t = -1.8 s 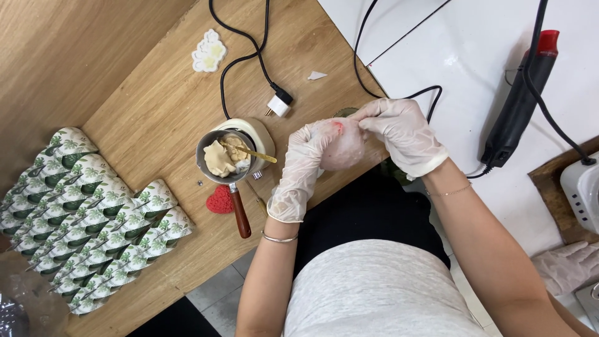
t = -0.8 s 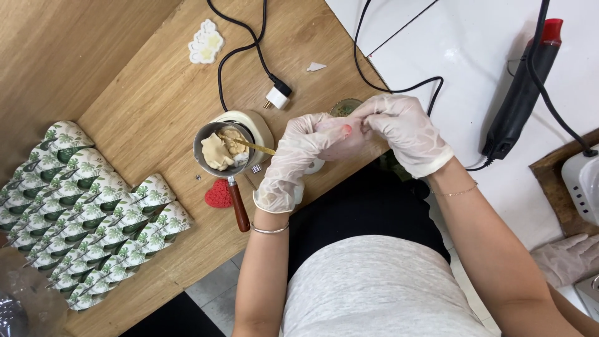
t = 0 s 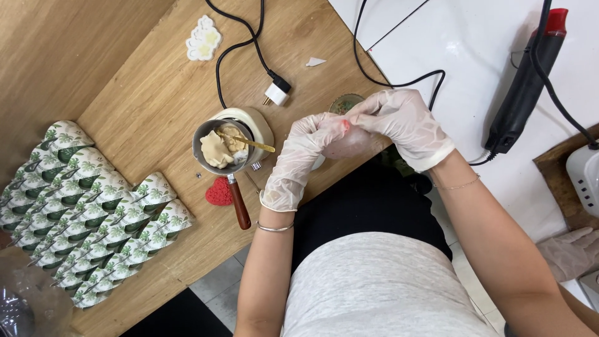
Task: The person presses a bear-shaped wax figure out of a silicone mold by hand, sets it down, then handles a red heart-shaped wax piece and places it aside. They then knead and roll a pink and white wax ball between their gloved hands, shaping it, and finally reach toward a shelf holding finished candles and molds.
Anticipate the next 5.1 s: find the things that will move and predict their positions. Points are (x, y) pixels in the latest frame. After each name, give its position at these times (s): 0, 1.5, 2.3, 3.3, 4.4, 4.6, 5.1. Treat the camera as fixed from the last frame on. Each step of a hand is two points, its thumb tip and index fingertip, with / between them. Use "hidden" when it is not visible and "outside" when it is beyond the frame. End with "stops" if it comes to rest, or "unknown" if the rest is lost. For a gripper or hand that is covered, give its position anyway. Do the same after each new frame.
pale pink silicone heart mold: (349, 139) (345, 117) (326, 102) (337, 86) (337, 100) (340, 99) (326, 108)
left hand: (343, 126)/(345, 127) (321, 97)/(336, 98) (283, 90)/(311, 95) (298, 91)/(316, 90) (347, 116)/(342, 100) (345, 118)/(338, 93) (336, 122)/(333, 94)
right hand: (357, 120)/(356, 114) (357, 130)/(358, 121) (375, 109)/(382, 110) (387, 95)/(392, 100) (345, 126)/(363, 105) (349, 123)/(360, 111) (363, 133)/(368, 117)

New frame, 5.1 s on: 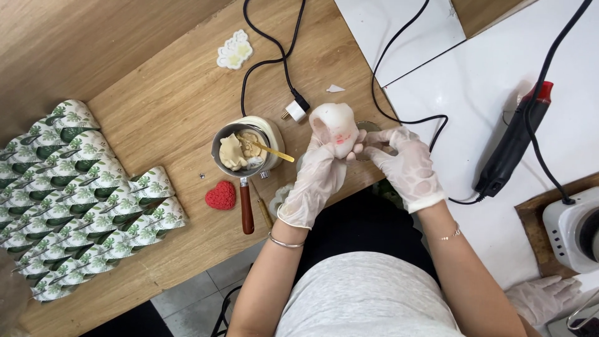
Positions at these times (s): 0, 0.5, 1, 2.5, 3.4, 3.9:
pale pink silicone heart mold: (334, 128) (343, 121) (341, 124) (325, 128) (345, 154) (347, 144)
left hand: (343, 142)/(341, 117) (360, 142)/(348, 124) (353, 137)/(343, 119) (324, 141)/(320, 131) (367, 167)/(358, 148) (359, 146)/(354, 135)
right hand: (367, 155)/(373, 141) (348, 144)/(368, 130) (344, 146)/(368, 126) (358, 147)/(363, 131) (362, 151)/(358, 146) (363, 151)/(359, 133)

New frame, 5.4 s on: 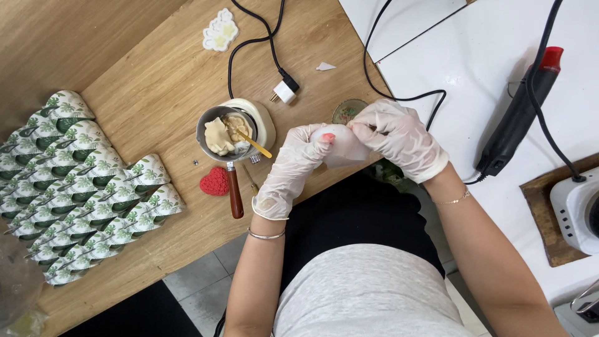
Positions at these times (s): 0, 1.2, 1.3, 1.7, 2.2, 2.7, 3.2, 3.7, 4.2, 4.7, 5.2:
left hand: (332, 138)/(340, 138) (372, 159)/(359, 141) (365, 154)/(360, 137) (372, 154)/(355, 148) (360, 146)/(358, 140) (350, 134)/(353, 136) (350, 138)/(352, 135) (353, 140)/(354, 135) (348, 138)/(351, 134) (331, 121)/(343, 130) (327, 126)/(341, 130)
right hand: (352, 138)/(350, 131) (372, 135)/(366, 129) (356, 150)/(360, 135) (362, 142)/(365, 139) (369, 126)/(369, 123) (360, 133)/(357, 124) (364, 120)/(360, 120) (379, 103)/(372, 115) (384, 96)/(377, 110) (371, 110)/(367, 95) (371, 121)/(365, 106)

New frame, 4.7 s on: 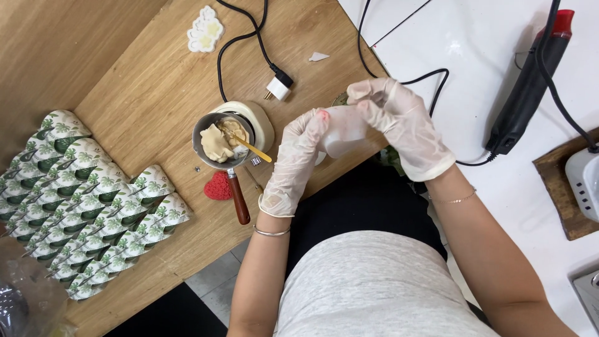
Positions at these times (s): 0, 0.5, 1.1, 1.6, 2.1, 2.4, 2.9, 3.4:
pale pink silicone heart mold: (343, 130) (340, 132) (342, 138) (337, 134) (354, 151) (339, 155) (436, 118) (467, 19)
left hand: (322, 115)/(336, 123) (319, 121)/(335, 122) (324, 132)/(336, 131) (365, 158)/(334, 87) (367, 170)/(358, 106) (355, 199)/(334, 105) (367, 206)/(333, 144) (343, 195)/(346, 172)
right hand: (362, 101)/(358, 84) (363, 113)/(356, 97) (351, 119)/(346, 117) (352, 130)/(355, 106) (363, 119)/(358, 115) (372, 125)/(367, 112) (448, 125)/(451, 106) (470, 38)/(508, 22)

